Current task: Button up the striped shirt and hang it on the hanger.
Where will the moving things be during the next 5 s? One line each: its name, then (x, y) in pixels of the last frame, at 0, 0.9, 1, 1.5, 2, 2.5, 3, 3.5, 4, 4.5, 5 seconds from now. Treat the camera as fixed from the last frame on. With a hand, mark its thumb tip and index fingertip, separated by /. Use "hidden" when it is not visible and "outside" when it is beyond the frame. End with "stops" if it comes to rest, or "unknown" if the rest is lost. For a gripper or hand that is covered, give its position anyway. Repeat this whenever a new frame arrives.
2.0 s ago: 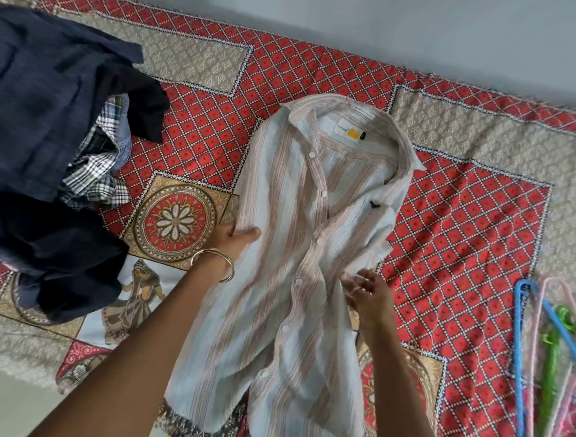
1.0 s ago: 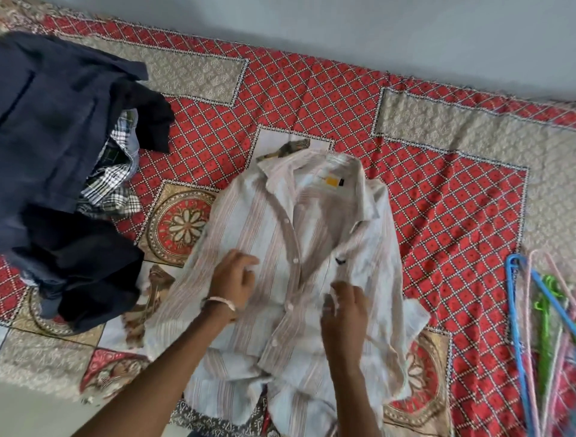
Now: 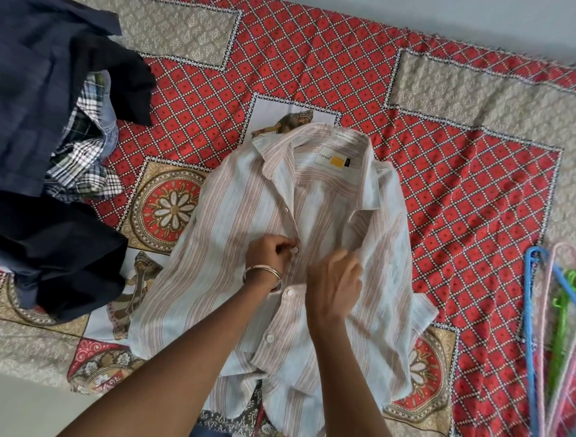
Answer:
striped button-up shirt: (292, 284) (306, 285) (305, 287) (293, 282) (297, 284) (297, 283) (298, 279) (297, 278) (298, 268) stops
left hand: (294, 248)/(294, 242) (355, 205)/(346, 206) (354, 179)/(348, 178) (275, 232)/(280, 240) (295, 247)/(294, 246) (301, 244)/(299, 244) (303, 231)/(296, 239) (298, 230)/(294, 240) (301, 195)/(301, 188) (310, 197)/(306, 196) (311, 172)/(305, 193)
right hand: (322, 274)/(328, 270) (323, 288)/(336, 267) (330, 281)/(338, 265) (296, 245)/(311, 248) (309, 262)/(308, 251) (308, 251)/(298, 251) (302, 239)/(305, 239) (307, 244)/(303, 250) (311, 200)/(331, 202) (324, 203)/(325, 196) (369, 222)/(363, 216)

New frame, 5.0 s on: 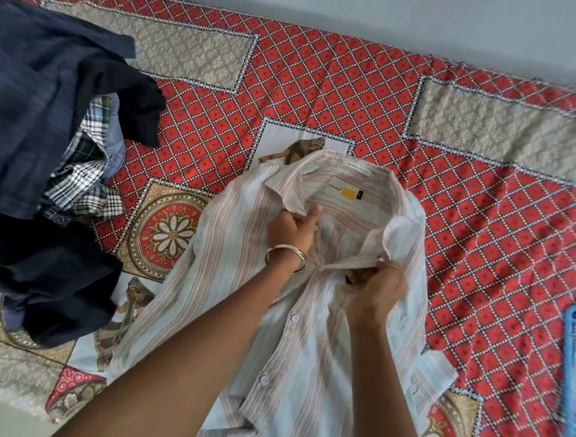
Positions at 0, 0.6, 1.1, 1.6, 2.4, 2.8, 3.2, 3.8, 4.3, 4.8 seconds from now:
striped button-up shirt: (304, 302) (303, 295) (296, 297) (295, 307) (302, 297) (301, 300) (263, 273) stops
blue plastic hanger: (570, 360) (570, 360) (570, 360) (570, 360) (570, 360) (570, 360) (570, 360) (570, 360) outside outside
left hand: (318, 205)/(310, 227) (272, 164)/(260, 188) (249, 183)/(248, 183) (218, 218)/(207, 180) (309, 196)/(298, 162) (296, 237)/(290, 188) (433, 314)/(447, 303) outside/(557, 398) outside (553, 396)/(559, 404)
right hand: (380, 265)/(374, 257) (388, 222)/(373, 237) (415, 236)/(408, 232) (429, 270)/(462, 268) (363, 234)/(383, 211) (370, 276)/(373, 244) (552, 419)/(549, 380) outside outside outside

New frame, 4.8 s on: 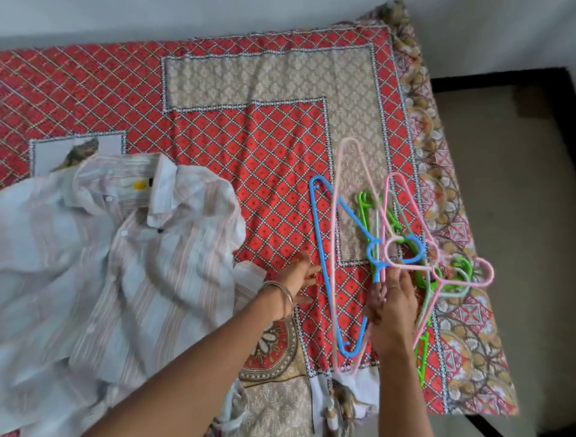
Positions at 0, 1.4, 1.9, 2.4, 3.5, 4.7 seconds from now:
striped button-up shirt: (112, 284) (156, 273) (155, 270) (148, 268) (149, 280) (167, 310)
light pink plastic hanger: (364, 257) (94, 104) (138, 165) (133, 140) (120, 197) (120, 197)
blue plastic hanger: (347, 261) (363, 254) stops
left hand: (307, 249)/(318, 253) (39, 166)/(47, 175) (20, 163)/(23, 163) (49, 131)/(52, 129) (25, 248)/(21, 241) (109, 251)/(114, 242)
right hand: (391, 269)/(389, 263) (120, 109)/(106, 103) (145, 135)/(133, 141) (127, 129)/(123, 125) (165, 237)/(172, 241) (123, 234)/(145, 246)

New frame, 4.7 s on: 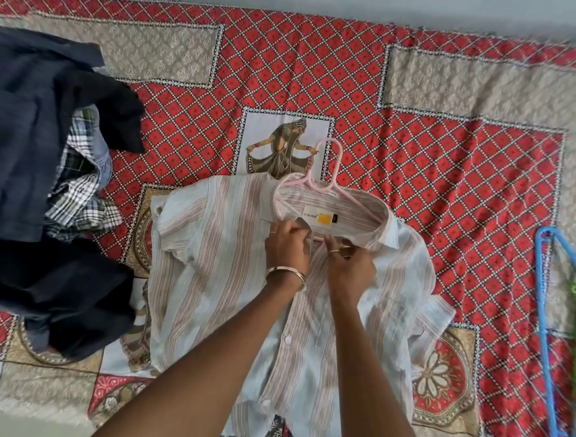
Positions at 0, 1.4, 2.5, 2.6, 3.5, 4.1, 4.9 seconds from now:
left hand: (304, 243)/(308, 235) (315, 242)/(310, 247) (311, 244)/(309, 249) (315, 241)/(309, 253) (308, 238)/(306, 246) (291, 236)/(292, 232) (331, 203)/(318, 206)
right hand: (330, 232)/(338, 248) (326, 257)/(328, 251) (320, 256)/(321, 251) (319, 257)/(321, 255) (321, 252)/(313, 264) (351, 237)/(348, 247) (328, 218)/(329, 216)

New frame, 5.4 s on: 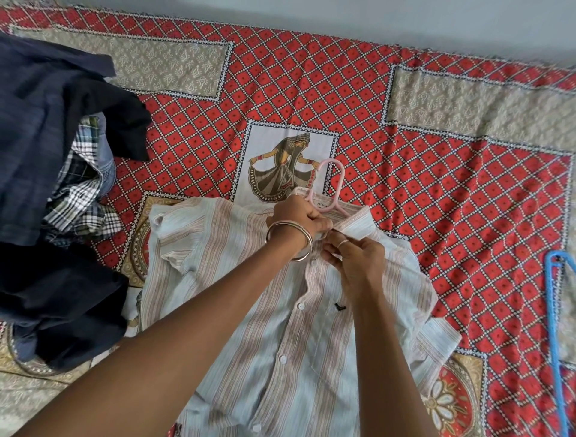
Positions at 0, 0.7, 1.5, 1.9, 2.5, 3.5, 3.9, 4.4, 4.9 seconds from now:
left hand: (333, 224)/(324, 222) (333, 212)/(321, 217) (333, 207)/(321, 218) (334, 214)/(323, 218) (334, 233)/(330, 218) (329, 235)/(333, 216) (326, 231)/(329, 218) (306, 197)/(296, 193) (238, 236)/(240, 200)
right hand: (329, 237)/(325, 237) (332, 236)/(327, 233) (332, 230)/(329, 232) (327, 235)/(327, 235) (335, 232)/(330, 236) (334, 236)/(331, 247) (324, 235)/(326, 243) (367, 202)/(369, 219) (327, 205)/(331, 200)

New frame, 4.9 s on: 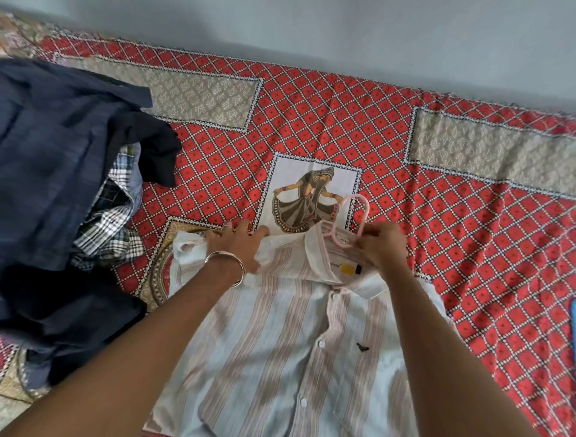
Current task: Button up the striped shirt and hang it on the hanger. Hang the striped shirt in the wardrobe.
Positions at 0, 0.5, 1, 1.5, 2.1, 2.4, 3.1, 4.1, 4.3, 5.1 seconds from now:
striped button-up shirt: (311, 342) (315, 321) (357, 420) hidden hidden hidden hidden hidden hidden hidden
light pink plastic hanger: (345, 241) (421, 211) (524, 229) hidden hidden hidden hidden hidden hidden hidden
left hand: (260, 267)/(263, 230) (211, 209)/(211, 205) (354, 214)/(351, 175) unknown
right hand: (350, 240)/(354, 235) (435, 207)/(439, 211) (535, 239)/(559, 235) unknown

